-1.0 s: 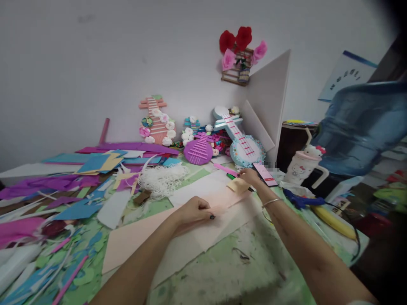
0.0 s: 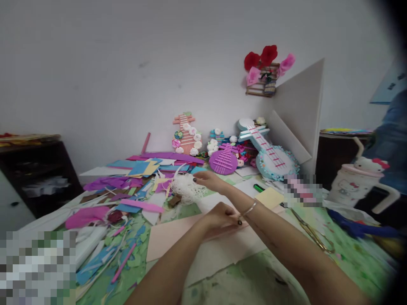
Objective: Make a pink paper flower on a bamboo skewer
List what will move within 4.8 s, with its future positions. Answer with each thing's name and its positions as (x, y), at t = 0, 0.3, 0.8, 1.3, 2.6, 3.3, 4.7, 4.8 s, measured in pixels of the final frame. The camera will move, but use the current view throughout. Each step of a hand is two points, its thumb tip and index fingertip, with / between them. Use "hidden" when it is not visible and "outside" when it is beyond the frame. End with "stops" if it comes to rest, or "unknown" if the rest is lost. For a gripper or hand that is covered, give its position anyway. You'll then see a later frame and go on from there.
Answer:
pleated pale pink paper piece: (234, 203) (231, 197) (227, 194) (228, 199) (227, 218) stops
left hand: (242, 224)/(235, 223) (234, 202)/(230, 205) (229, 199)/(226, 203) (227, 205)/(226, 208) (223, 223)/(219, 218) (225, 222)/(219, 222) (228, 220)/(225, 221) (227, 220)/(224, 221)
right hand: (193, 180)/(192, 177) (238, 187)/(233, 186) (251, 199)/(248, 205) (263, 185)/(256, 186) (237, 216)/(232, 216) (239, 220)/(233, 218) (235, 221)/(233, 221) (233, 220)/(231, 221)

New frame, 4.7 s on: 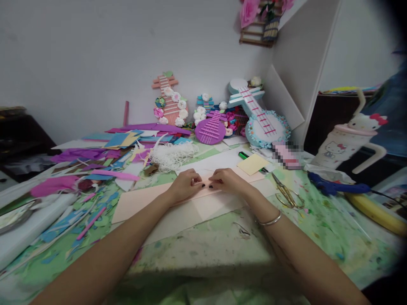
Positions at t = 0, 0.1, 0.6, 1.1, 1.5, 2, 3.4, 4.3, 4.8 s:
pleated pale pink paper piece: (206, 183) (205, 183) (205, 182) (211, 176) (207, 170) (207, 171) (203, 171) (200, 165) (200, 165)
left hand: (204, 184)/(201, 185) (203, 184)/(201, 186) (207, 183)/(208, 185) (204, 178)/(203, 179) (200, 174)/(200, 174) (201, 176)/(206, 169) (200, 175)/(203, 173) (195, 170)/(196, 169) (194, 170)/(195, 169)
right hand: (212, 185)/(210, 185) (210, 185)/(209, 186) (211, 181)/(207, 183) (226, 166)/(217, 156) (218, 165)/(225, 159) (208, 172)/(216, 169) (211, 169)/(206, 169) (278, 139)/(273, 149) (255, 145)/(259, 149)

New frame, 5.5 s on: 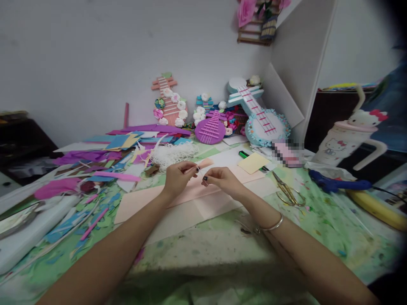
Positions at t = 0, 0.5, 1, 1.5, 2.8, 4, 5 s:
pleated pale pink paper piece: (202, 165) (204, 166) (206, 166) (205, 166) (209, 171) (203, 176) (202, 166)
left hand: (199, 168)/(198, 168) (201, 168)/(200, 170) (203, 169)/(202, 170) (202, 168)/(201, 169) (204, 174)/(204, 175) (199, 177)/(198, 177) (200, 167)/(196, 167)
right hand: (204, 179)/(204, 182) (207, 175)/(207, 176) (205, 175)/(209, 179) (206, 181)/(208, 184) (209, 180)/(211, 188) (214, 181)/(200, 174) (213, 178)/(212, 180)

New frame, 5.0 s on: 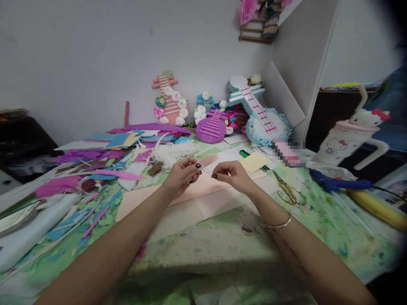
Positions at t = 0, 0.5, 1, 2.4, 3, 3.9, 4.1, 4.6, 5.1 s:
pleated pale pink paper piece: (203, 164) (215, 191) (211, 192) (203, 167) (209, 181) (214, 183) stops
thin white tie string: (207, 172) (209, 188) (208, 184) (208, 167) (207, 172) hidden hidden hidden hidden
left hand: (202, 166)/(197, 166) (209, 193)/(207, 192) (209, 194)/(206, 194) (204, 168)/(201, 167) (206, 171)/(205, 173) (210, 178)/(209, 176) (213, 184)/(208, 182) (211, 187)/(210, 184) (210, 188)/(208, 185)
right hand: (214, 177)/(214, 179) (214, 184)/(216, 186) (209, 179)/(213, 181) (216, 165)/(213, 166) (211, 174)/(207, 173) (215, 177)/(217, 173) (214, 180)/(216, 178) (213, 186)/(211, 186) (211, 182)/(211, 182)

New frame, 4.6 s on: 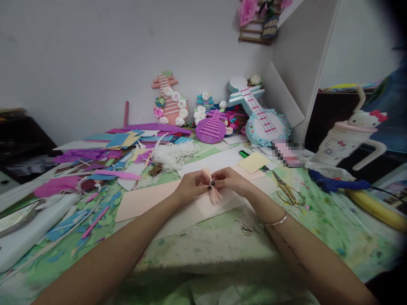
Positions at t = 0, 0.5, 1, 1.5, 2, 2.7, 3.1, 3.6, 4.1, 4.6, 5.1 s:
pleated pale pink paper piece: (211, 186) (211, 184) (210, 184) (205, 187) (206, 183) (207, 183) (205, 181) (207, 183) (209, 191) (211, 191) (208, 201)
left hand: (211, 188)/(210, 184) (210, 188)/(208, 185) (211, 183)/(209, 182) (208, 182)/(206, 185) (208, 184)/(206, 183) (204, 183)/(204, 182) (200, 182)/(203, 180) (206, 186)/(207, 186) (207, 188)/(210, 191) (207, 190)/(210, 190) (206, 194)/(209, 193)
right hand: (213, 186)/(211, 186) (211, 183)/(211, 182) (211, 178)/(211, 180) (212, 179)/(210, 181) (213, 181)/(210, 182) (217, 179)/(211, 181) (218, 183)/(212, 186) (213, 179)/(210, 179) (211, 177)/(214, 179) (215, 181)/(215, 182) (216, 186)/(216, 187)

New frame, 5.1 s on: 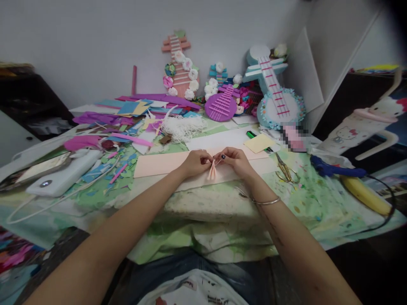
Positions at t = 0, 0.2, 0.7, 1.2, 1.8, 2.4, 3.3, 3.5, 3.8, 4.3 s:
left hand: (211, 163)/(214, 163) (211, 163)/(214, 163) (207, 164)/(216, 164) (210, 165)/(216, 167) (215, 161)/(214, 152) stops
right hand: (222, 156)/(221, 158) (223, 155)/(222, 158) (222, 156)/(222, 160) (215, 161)/(217, 162) (213, 163)/(213, 161) (211, 163)/(211, 164) (213, 160)/(216, 160) (213, 161)/(216, 160) (215, 158)/(217, 158) (217, 157)/(217, 155)

